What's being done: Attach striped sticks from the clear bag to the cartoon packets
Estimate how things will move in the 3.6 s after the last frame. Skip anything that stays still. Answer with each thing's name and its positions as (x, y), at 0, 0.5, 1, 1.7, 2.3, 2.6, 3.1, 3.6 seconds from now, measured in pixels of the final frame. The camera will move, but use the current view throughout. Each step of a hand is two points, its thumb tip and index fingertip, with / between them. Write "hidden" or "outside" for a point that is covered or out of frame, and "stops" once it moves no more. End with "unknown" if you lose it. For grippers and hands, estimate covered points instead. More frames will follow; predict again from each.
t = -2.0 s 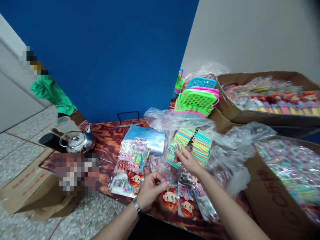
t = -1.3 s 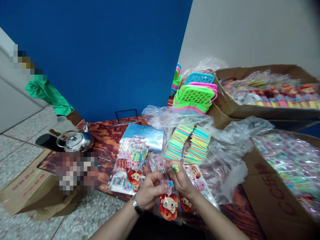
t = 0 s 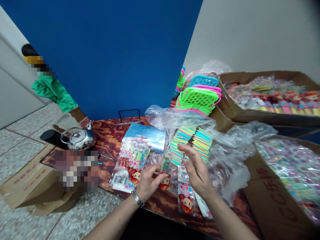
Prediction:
small bunch of striped sticks: (166, 162) (165, 170) (161, 169) (140, 158) hidden hidden hidden hidden
clear cartoon girl packet: (165, 173) (163, 175) (158, 177) (138, 167) hidden hidden hidden hidden
left hand: (165, 174)/(164, 174) (164, 175)/(165, 173) (159, 174)/(159, 174) (134, 158)/(131, 153) (132, 155)/(129, 148) (132, 156)/(124, 144) unknown
right hand: (186, 162)/(181, 148) (172, 170)/(168, 165) (169, 167)/(164, 160) (161, 169)/(157, 158) (144, 154)/(146, 141) (148, 158)/(151, 145) (144, 154)/(154, 145) (140, 157)/(153, 145)

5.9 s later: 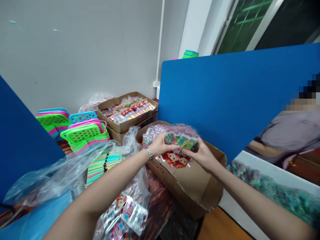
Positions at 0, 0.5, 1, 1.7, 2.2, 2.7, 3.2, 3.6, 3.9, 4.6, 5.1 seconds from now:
stack of filled cartoon packets: (179, 145) (176, 154) (178, 151) (174, 152) (178, 153) stops
cartoon girl packet with barcode: (131, 211) (131, 211) (131, 211) (131, 211) (131, 211) (131, 211) (131, 211) (131, 211) (132, 216) (130, 211) (92, 229)
left hand: (180, 148)/(178, 139) (176, 156)/(173, 154) (172, 156)/(170, 147) unknown

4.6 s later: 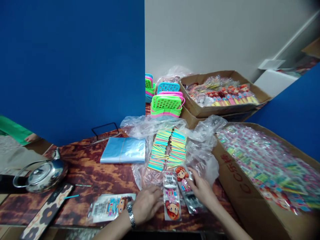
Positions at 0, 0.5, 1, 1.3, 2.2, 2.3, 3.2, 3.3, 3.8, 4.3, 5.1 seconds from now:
cartoon girl packet with barcode: (171, 197) (171, 197) (171, 197) (169, 196) (161, 201) (157, 202) (114, 154) stops
cartoon girl packet with barcode: (187, 189) (167, 180) (158, 189) (185, 197) (174, 194) (165, 184) (118, 145) (120, 142) (117, 145) stops
left hand: (163, 203)/(165, 198) (162, 193)/(162, 182) (155, 193)/(155, 191) (166, 194)/(164, 186) (162, 184)/(158, 184) (156, 178)/(153, 177) (118, 140)/(113, 137) (125, 146)/(123, 141) (151, 179)/(152, 180) (150, 184)/(151, 184) (172, 150)/(173, 138)
right hand: (187, 178)/(186, 168) (169, 173)/(170, 161) (164, 185)/(160, 175) (183, 187)/(180, 181) (174, 185)/(170, 175) (166, 177)/(162, 168) (165, 193)/(161, 188) (166, 186)/(163, 187) (166, 165)/(164, 164) (160, 156)/(158, 156) (179, 127)/(181, 115)

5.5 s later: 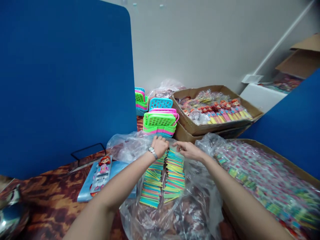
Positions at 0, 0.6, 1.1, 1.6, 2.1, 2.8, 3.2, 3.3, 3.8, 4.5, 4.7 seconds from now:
left hand: (166, 145)/(168, 144) (160, 167)/(159, 163) (166, 146)/(165, 142) (164, 146)/(165, 142) (166, 147)/(166, 145) (166, 147)/(165, 143) (167, 147)/(165, 142) (167, 147)/(166, 142) (164, 147)/(165, 144) (167, 148)/(167, 142) (167, 148)/(167, 142)
right hand: (181, 149)/(174, 144) (164, 141)/(166, 140) (164, 144)/(165, 141) (166, 144)/(166, 141) (167, 145)/(166, 141) (167, 144)/(167, 139) (159, 181)/(156, 180) (157, 181)/(154, 179) (154, 177)/(151, 173) (165, 144)/(167, 141) (165, 144)/(167, 143)

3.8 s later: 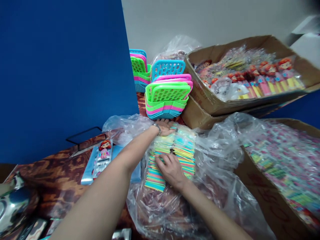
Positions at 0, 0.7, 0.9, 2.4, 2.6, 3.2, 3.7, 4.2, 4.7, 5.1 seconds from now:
clear bag of striped sticks: (170, 159) (171, 160) (171, 161) (171, 169) (171, 171) (171, 181) (170, 192) (168, 201) stops
left hand: (171, 129)/(171, 125) (174, 130)/(174, 122) (174, 130)/(174, 123) (173, 137)/(172, 129) (172, 139)/(171, 131) (172, 149)/(170, 138) (171, 157)/(170, 146) (171, 164)/(169, 151) (171, 166)/(169, 150) (173, 167)/(169, 151)
right hand: (159, 163)/(155, 159) (172, 125)/(175, 122) (172, 126)/(174, 124) (170, 133)/(173, 130) (170, 135)/(172, 132) (169, 144)/(171, 138) (169, 153)/(171, 146) (169, 159)/(171, 152) (169, 159)/(170, 149) (174, 124)/(175, 115)

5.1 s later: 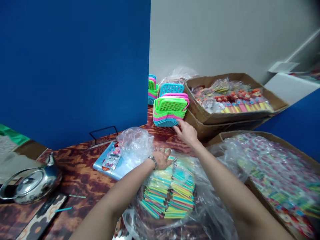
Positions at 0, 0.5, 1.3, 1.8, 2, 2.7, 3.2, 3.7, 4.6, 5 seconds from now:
clear bag of striped sticks: (170, 188) (169, 187) (169, 191) (171, 194) (170, 195) (169, 187) stops
stack of colorful plastic baskets: (170, 107) (172, 107) (182, 130) stops
left hand: (173, 161)/(171, 150) (173, 161)/(170, 149) (173, 161)/(168, 153) (158, 189)/(163, 169) (149, 167)/(148, 166) (148, 140)/(147, 141) (146, 134)/(145, 135) (143, 133)/(144, 134) (153, 172)/(157, 165) (158, 162)/(159, 154)
right hand: (176, 127)/(177, 121) (176, 115)/(178, 111) (186, 144)/(186, 140) (194, 176)/(189, 168) (193, 192)/(189, 186) (174, 190)/(177, 173) (176, 192)/(178, 174) (171, 169)/(175, 156) (168, 177)/(174, 164) (164, 168)/(171, 159)

